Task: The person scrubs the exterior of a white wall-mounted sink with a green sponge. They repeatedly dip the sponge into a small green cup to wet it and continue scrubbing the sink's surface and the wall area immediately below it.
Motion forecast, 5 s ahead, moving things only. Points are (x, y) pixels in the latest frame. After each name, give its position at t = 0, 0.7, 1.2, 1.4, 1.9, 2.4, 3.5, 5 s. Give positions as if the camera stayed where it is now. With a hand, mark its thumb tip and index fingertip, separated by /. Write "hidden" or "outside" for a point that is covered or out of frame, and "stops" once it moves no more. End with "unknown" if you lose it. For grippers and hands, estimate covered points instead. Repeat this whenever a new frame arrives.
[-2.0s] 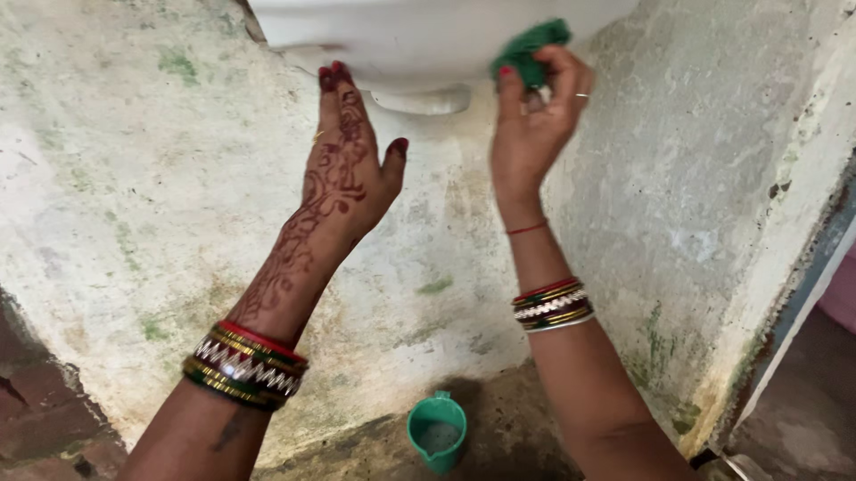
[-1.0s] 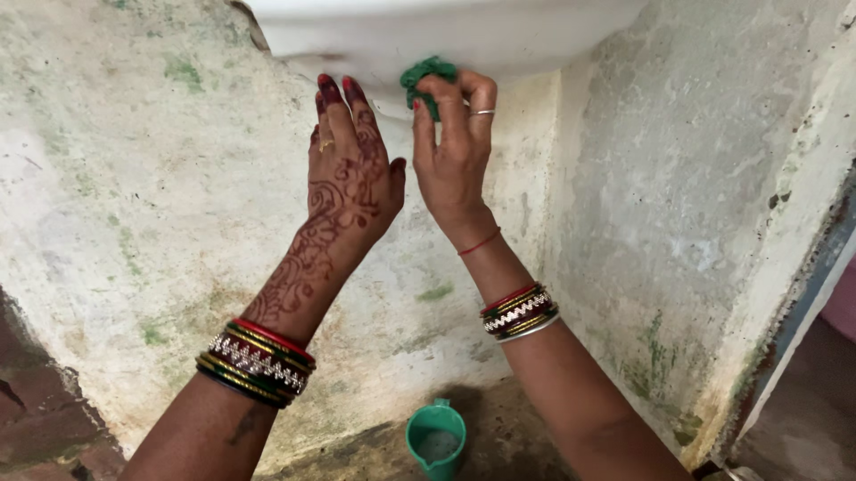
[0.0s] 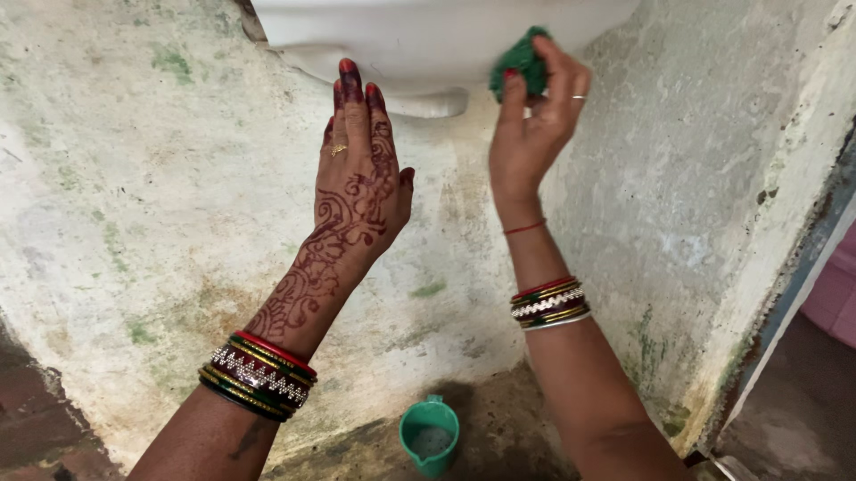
green scrubbing sponge: (519, 63) (548, 66) (556, 66) (556, 62) (589, 49) (589, 50) (490, 91) (476, 93)
left hand: (400, 169)/(368, 83) (412, 173)/(379, 85) (434, 178)/(407, 97) (438, 179)/(409, 98) (437, 184)/(411, 104) (447, 187)/(422, 108) (443, 181)/(433, 113) (443, 197)/(427, 127)
right hand: (513, 73)/(531, 39) (545, 71)/(564, 44) (561, 65)/(579, 42) (565, 62)/(582, 37) (602, 45)/(619, 16) (597, 48)/(617, 18) (484, 102)/(506, 89) (475, 95)/(483, 81)

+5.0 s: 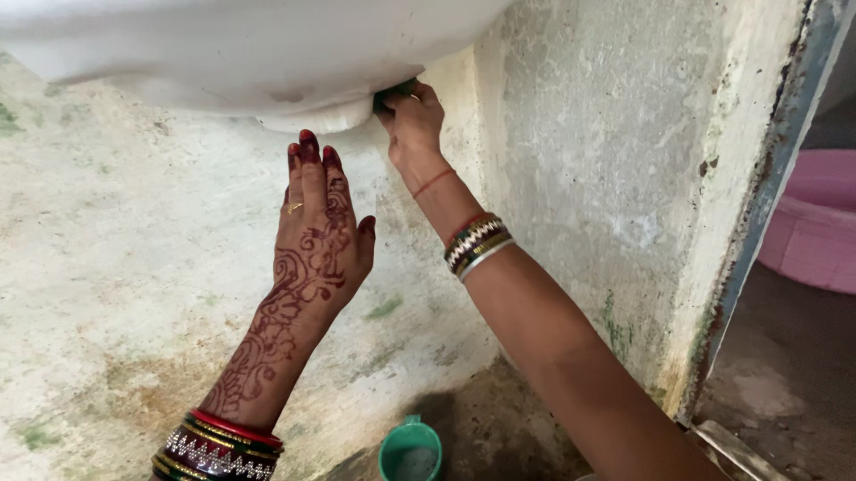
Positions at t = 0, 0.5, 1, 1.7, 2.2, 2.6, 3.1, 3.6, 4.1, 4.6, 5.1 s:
green scrubbing sponge: (392, 94) (374, 106) (357, 112) (395, 100) (347, 115) (445, 80) (480, 53) (436, 64) (324, 102) (330, 111) (360, 116)
left hand: (364, 222)/(324, 146) (360, 223)/(316, 149) (348, 224)/(304, 156) (360, 221)/(314, 152) (336, 214)/(300, 149) (347, 222)/(298, 154) (356, 215)/(306, 141) (344, 213)/(288, 137) (330, 222)/(270, 146) (328, 228)/(268, 159) (330, 189)/(293, 144)
right hand: (391, 97)/(397, 79) (377, 110)/(369, 101) (341, 150)/(322, 135) (394, 104)/(404, 88) (350, 114)/(365, 103) (453, 76)/(466, 59) (487, 45)/(498, 35) (431, 66)/(446, 45) (325, 114)/(337, 90) (332, 117)/(347, 99) (355, 118)/(369, 110)

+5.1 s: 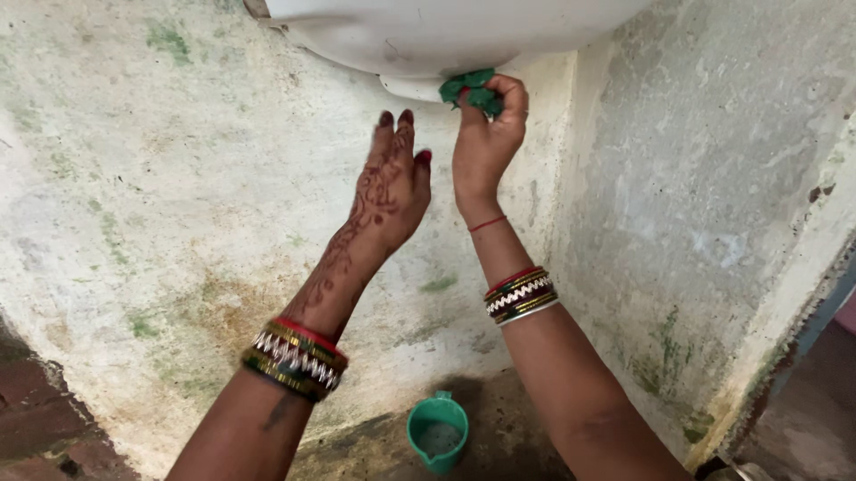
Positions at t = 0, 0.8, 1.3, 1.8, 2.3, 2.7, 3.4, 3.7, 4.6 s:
green scrubbing sponge: (469, 91) (375, 91) (332, 82) (315, 68) (313, 69) (370, 78) (287, 44) (341, 55) (302, 30)
left hand: (428, 154)/(404, 108) (380, 89)/(370, 87) (337, 84)/(328, 93) (317, 70)/(297, 66) (319, 78)/(300, 70) (374, 83)/(351, 70) (292, 49)/(272, 38) (345, 65)/(322, 44) (307, 44)/(275, 10)
right hand: (464, 92)/(479, 86) (458, 105)/(452, 86) (457, 111)/(449, 93) (451, 123)/(443, 106) (447, 141)/(417, 104) (449, 160)/(428, 100) (438, 169)/(424, 105) (435, 166)/(424, 100) (430, 170)/(419, 110)

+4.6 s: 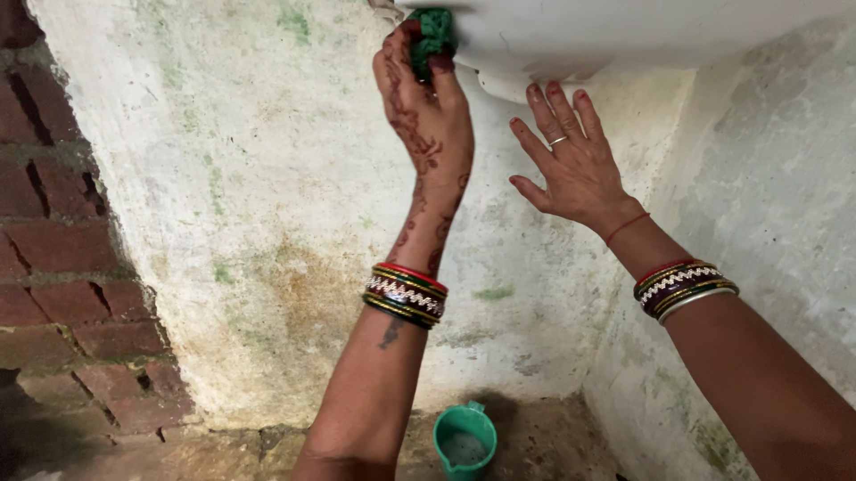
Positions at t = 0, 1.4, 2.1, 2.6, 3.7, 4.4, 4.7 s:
green scrubbing sponge: (432, 37) (545, 65) (518, 94) (473, 81) (437, 58) (586, 38) (479, 45)
left hand: (434, 50)/(413, 18) (535, 100)/(527, 53) (522, 101)/(504, 89) (474, 87)/(454, 77) (444, 66)/(429, 50) (516, 95)/(517, 78) (463, 90)/(471, 70)
right hand: (512, 179)/(514, 120) (518, 172)/(513, 111) (517, 179)/(519, 113) (510, 177)/(516, 129) (501, 179)/(506, 134) (576, 58)/(593, 32) (502, 72)/(490, 40)

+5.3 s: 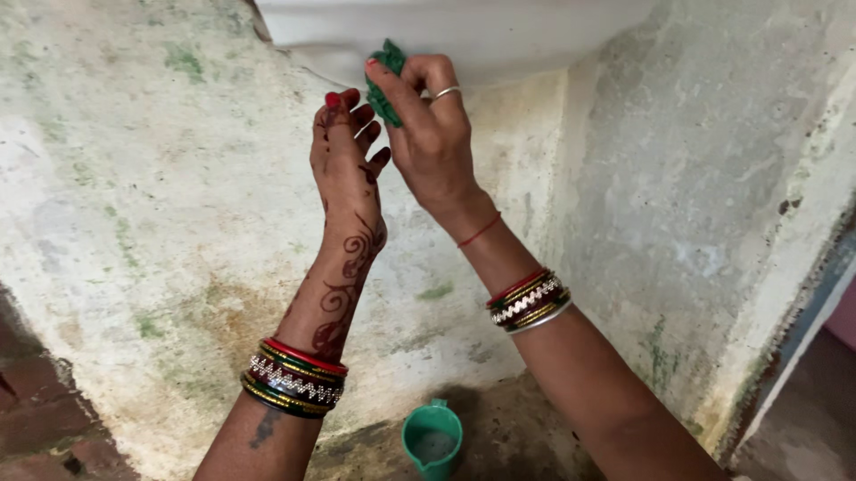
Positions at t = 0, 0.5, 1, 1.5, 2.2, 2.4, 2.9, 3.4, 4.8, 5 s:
green scrubbing sponge: (387, 80) (505, 71) (539, 67) (572, 60) (604, 54) (509, 74) (493, 103) (564, 79) (553, 84) (500, 98)
left hand: (336, 105)/(357, 95) (371, 92)/(390, 89) (370, 84)/(383, 94) (380, 91)/(396, 92) (371, 92)/(393, 89) (380, 102)/(396, 95) (360, 117)/(381, 111) (353, 118)/(373, 114) (357, 130)/(383, 126) (355, 131)/(382, 128)
right hand: (402, 91)/(387, 64) (472, 90)/(488, 57) (506, 74)/(533, 42) (557, 68)/(591, 35) (610, 50)/(632, 21) (509, 87)/(526, 61) (490, 106)/(503, 86) (576, 74)/(589, 54) (557, 72)/(570, 58) (487, 97)/(502, 82)

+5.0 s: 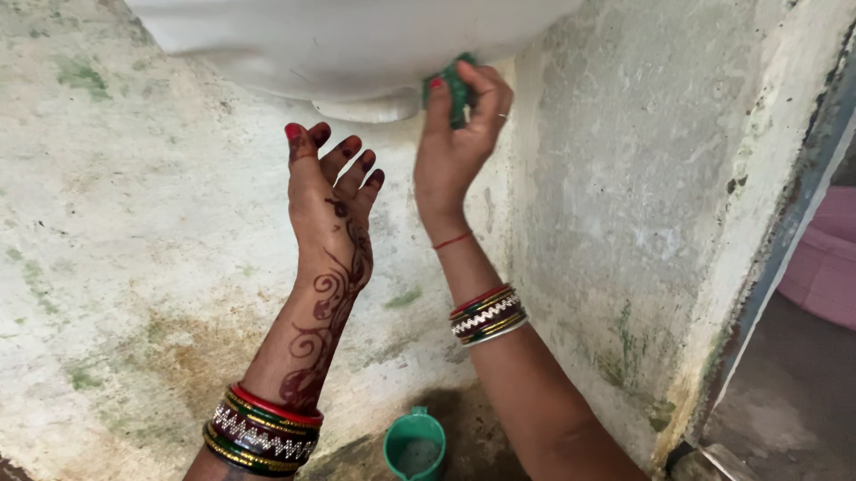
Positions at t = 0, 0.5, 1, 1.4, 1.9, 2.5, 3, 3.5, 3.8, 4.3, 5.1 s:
green scrubbing sponge: (449, 88) (418, 102) (329, 101) (377, 114) (385, 107) (434, 108) (428, 121) (436, 118) (458, 100) (529, 54) (539, 65)
left hand: (289, 133)/(326, 129) (265, 142)/(306, 136) (223, 143)/(271, 132) (205, 160)/(250, 147) (336, 113)/(343, 103) (405, 141)/(377, 108) (405, 143)/(379, 111) (402, 121)/(380, 111) (413, 120)/(384, 105) (409, 122)/(393, 138) (477, 132)/(455, 113)
right hand: (436, 87)/(450, 70) (394, 127)/(385, 115) (319, 151)/(317, 144) (376, 151)/(369, 141) (372, 144)/(360, 128) (444, 104)/(441, 90) (436, 100)/(425, 87) (434, 112)/(437, 105) (472, 92)/(465, 79) (557, 39)/(546, 22) (547, 65)/(557, 43)

